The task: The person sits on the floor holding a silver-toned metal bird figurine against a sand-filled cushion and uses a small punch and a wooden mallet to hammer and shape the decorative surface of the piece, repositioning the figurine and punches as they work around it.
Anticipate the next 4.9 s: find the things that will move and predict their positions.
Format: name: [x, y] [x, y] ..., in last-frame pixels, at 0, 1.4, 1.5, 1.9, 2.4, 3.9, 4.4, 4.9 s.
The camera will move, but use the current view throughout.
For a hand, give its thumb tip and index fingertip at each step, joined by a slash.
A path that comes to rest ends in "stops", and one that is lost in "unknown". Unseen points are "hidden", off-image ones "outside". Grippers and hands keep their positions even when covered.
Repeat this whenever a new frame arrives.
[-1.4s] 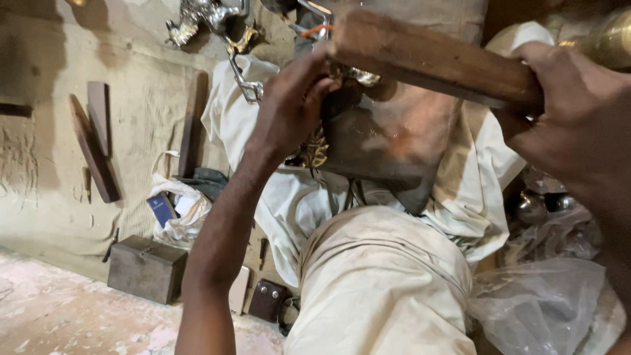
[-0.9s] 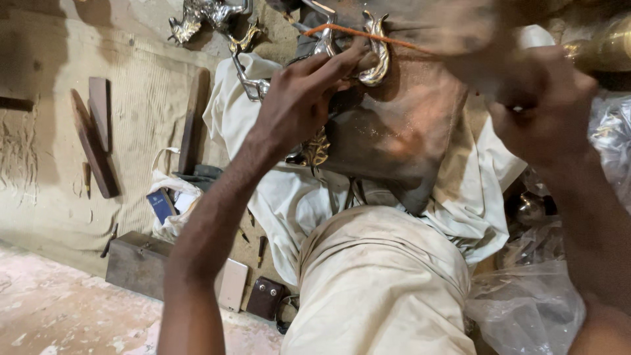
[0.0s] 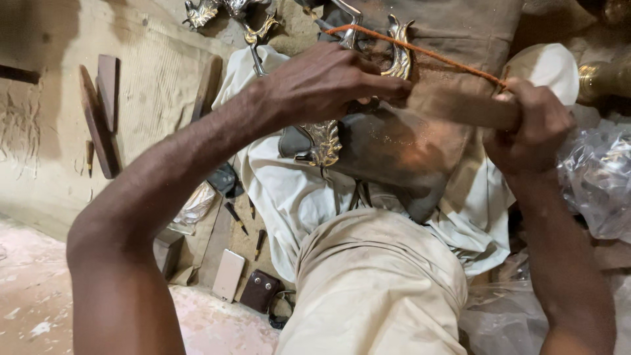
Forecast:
wooden mallet stick: [468, 108] [358, 33] [346, 25] [345, 56] [381, 64] [467, 112] [476, 92] [478, 69]
small metal punch: hidden hidden hidden hidden hidden [377, 87] [367, 47] [376, 56]
left hand: [370, 95]/[405, 86] [330, 79]/[312, 65] [330, 82]/[306, 69] [331, 84]/[305, 74] [323, 86]/[304, 67] [351, 94]/[387, 67] [355, 78]/[375, 39] [351, 82]/[374, 41]

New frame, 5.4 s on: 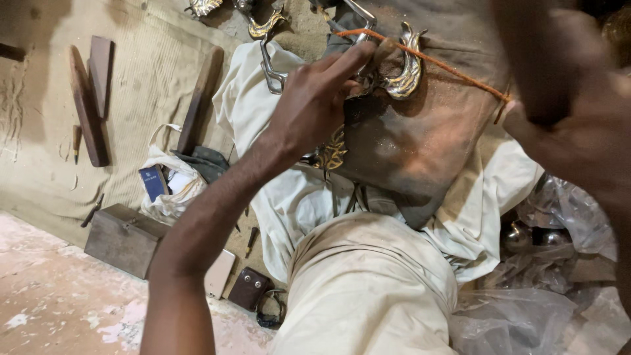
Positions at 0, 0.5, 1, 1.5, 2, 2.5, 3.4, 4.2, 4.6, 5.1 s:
wooden mallet stick: [527, 54] [435, 72] [445, 81] [477, 50] [521, 56] [596, 128] [552, 172] [613, 165] [630, 173] [630, 194]
small metal punch: [377, 57] [327, 30] [275, 3] outside [312, 105] [436, 79] [513, 109] [515, 87] [507, 96] [507, 93]
silver animal figurine with ball: [340, 106] [340, 106] [340, 106] [340, 106] [406, 133] stops
orange cord: [439, 65] [439, 65] [439, 65] [439, 65] [445, 77] [516, 112] stops
left hand: [344, 84]/[373, 48] [347, 88]/[350, 54] [329, 91]/[343, 65] outside [335, 121]/[318, 88] [423, 106]/[454, 63] [474, 112]/[526, 100] [467, 90]/[506, 78] [466, 93]/[500, 85] [465, 94]/[500, 85]
right hand: [506, 111]/[535, 27] [508, 115]/[506, 44] [508, 124]/[513, 57] [446, 117]/[458, 83] [477, 116]/[493, 71] [529, 185]/[560, 167] [520, 200]/[541, 197] [540, 184]/[574, 164] [534, 190]/[573, 173] [527, 189]/[548, 192]

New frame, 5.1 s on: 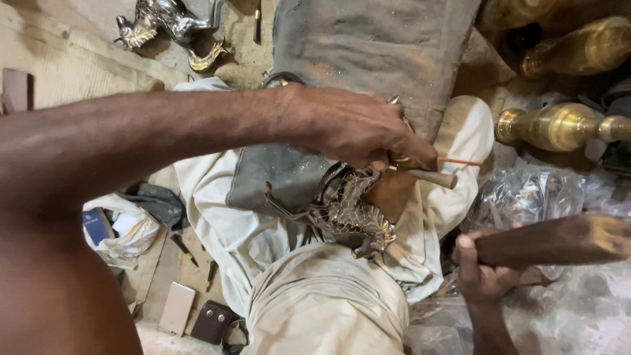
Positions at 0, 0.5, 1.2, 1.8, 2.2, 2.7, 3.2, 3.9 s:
wooden mallet stick: [542, 244] [497, 191] [506, 177] [549, 128] [502, 129] [560, 110] [506, 137] [532, 131]
small metal punch: [426, 176] [442, 135] [453, 158] [445, 150] [411, 139] [425, 125] [450, 146] [453, 147]
left hand: [389, 173]/[420, 167] [413, 160]/[447, 130] [418, 173]/[456, 153] [413, 176]/[445, 145] [407, 165]/[419, 134] [395, 160]/[425, 120] [417, 158]/[460, 142] [410, 163]/[448, 144]
right hand: [460, 234]/[478, 237] [462, 227]/[496, 205] [465, 228]/[479, 204] [522, 172]/[549, 129] [552, 158]/[566, 126] [557, 145]/[566, 105] [489, 196]/[512, 169] [488, 182]/[510, 162]

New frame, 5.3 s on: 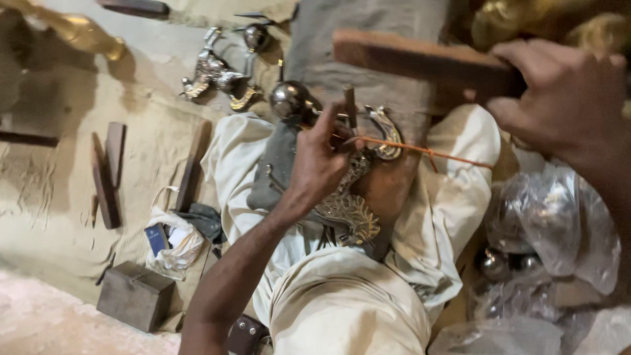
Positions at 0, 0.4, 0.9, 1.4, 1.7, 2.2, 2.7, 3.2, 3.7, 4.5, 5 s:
wooden mallet stick: [434, 64] [457, 42] [464, 47] [494, 93] [543, 153] [460, 122] [434, 79] [418, 66] [460, 54] [442, 88] [464, 110]
small metal punch: [351, 111] [354, 109] [368, 110] [406, 126] [417, 147] [402, 125] [371, 110] [357, 102] [368, 98] [378, 104] [401, 121]
left hand: [362, 141]/[351, 109] [362, 137]/[351, 103] [363, 142]/[364, 105] [377, 143]/[408, 121] [382, 151]/[421, 140] [379, 139]/[400, 121] [361, 141]/[365, 117] [362, 136]/[356, 105] [363, 133]/[363, 101] [362, 135]/[373, 106] [378, 140]/[395, 119]
right hand: [478, 99]/[496, 58] [461, 86]/[467, 35] [470, 87]/[470, 48] [473, 151]/[497, 129] [473, 177]/[497, 162] [478, 147]/[494, 134] [482, 110]/[482, 72] [480, 91]/[472, 55] [478, 99]/[471, 60] [494, 122]/[492, 90] [479, 150]/[493, 123]

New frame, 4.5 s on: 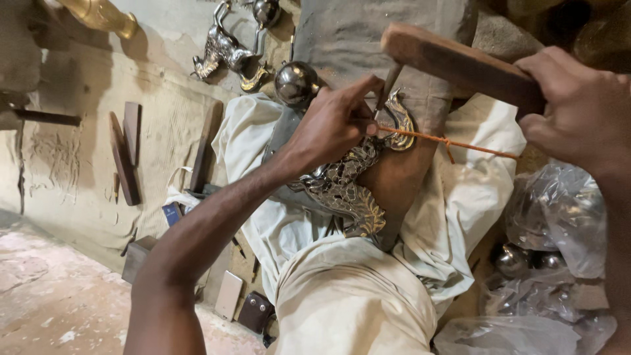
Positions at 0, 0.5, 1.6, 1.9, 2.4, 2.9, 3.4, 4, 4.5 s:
wooden mallet stick: [463, 69] [489, 94] [495, 52] [524, 34] [483, 33] [451, 30] [504, 32] [480, 106] [475, 93]
small metal punch: [387, 89] [412, 108] [391, 92] [385, 89] [361, 95] [362, 81] [366, 80] [412, 109] [388, 101]
left hand: [368, 123]/[382, 91] [386, 129]/[405, 106] [373, 124]/[387, 89] [369, 122]/[380, 88] [363, 127]/[355, 98] [363, 116]/[366, 78] [364, 116]/[363, 80] [387, 131]/[407, 106] [377, 117]/[388, 99]
right hand: [522, 109]/[522, 72] [502, 141]/[521, 110] [508, 107]/[528, 69] [503, 93]/[521, 50] [516, 71]/[506, 17] [519, 60]/[503, 12] [519, 65]/[505, 15] [488, 149]/[505, 121] [488, 125]/[511, 98]

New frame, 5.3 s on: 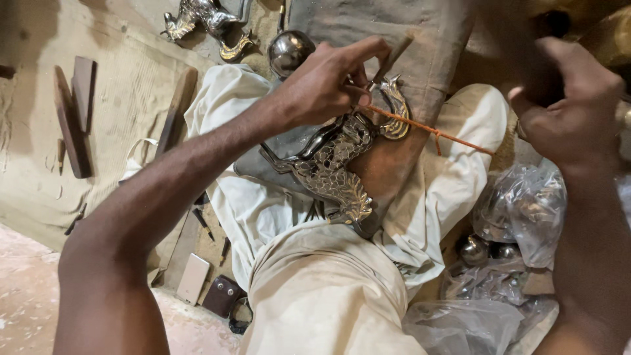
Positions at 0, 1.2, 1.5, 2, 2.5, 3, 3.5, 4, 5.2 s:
wooden mallet stick: [518, 54] [483, 151] [508, 187] [455, 227] [476, 241] [485, 250] [522, 176] [464, 71] [474, 131]
small metal punch: [389, 62] [392, 124] [407, 136] [404, 164] [404, 149] [396, 169] [384, 127] [368, 86] [390, 109]
left hand: [372, 97]/[387, 55] [374, 138]/[400, 113] [381, 139]/[414, 128] [376, 148]/[414, 158] [379, 145]/[407, 149] [366, 143]/[397, 154] [364, 127]/[392, 119] [352, 119]/[364, 79] [366, 122]/[401, 93]
right hand: [513, 90]/[527, 59] [490, 204]/[525, 170] [456, 219]/[490, 201] [417, 250]/[442, 245] [425, 243]/[460, 240] [442, 240]/[484, 238] [495, 209]/[515, 184] [512, 126]/[505, 62] [483, 178]/[509, 144]

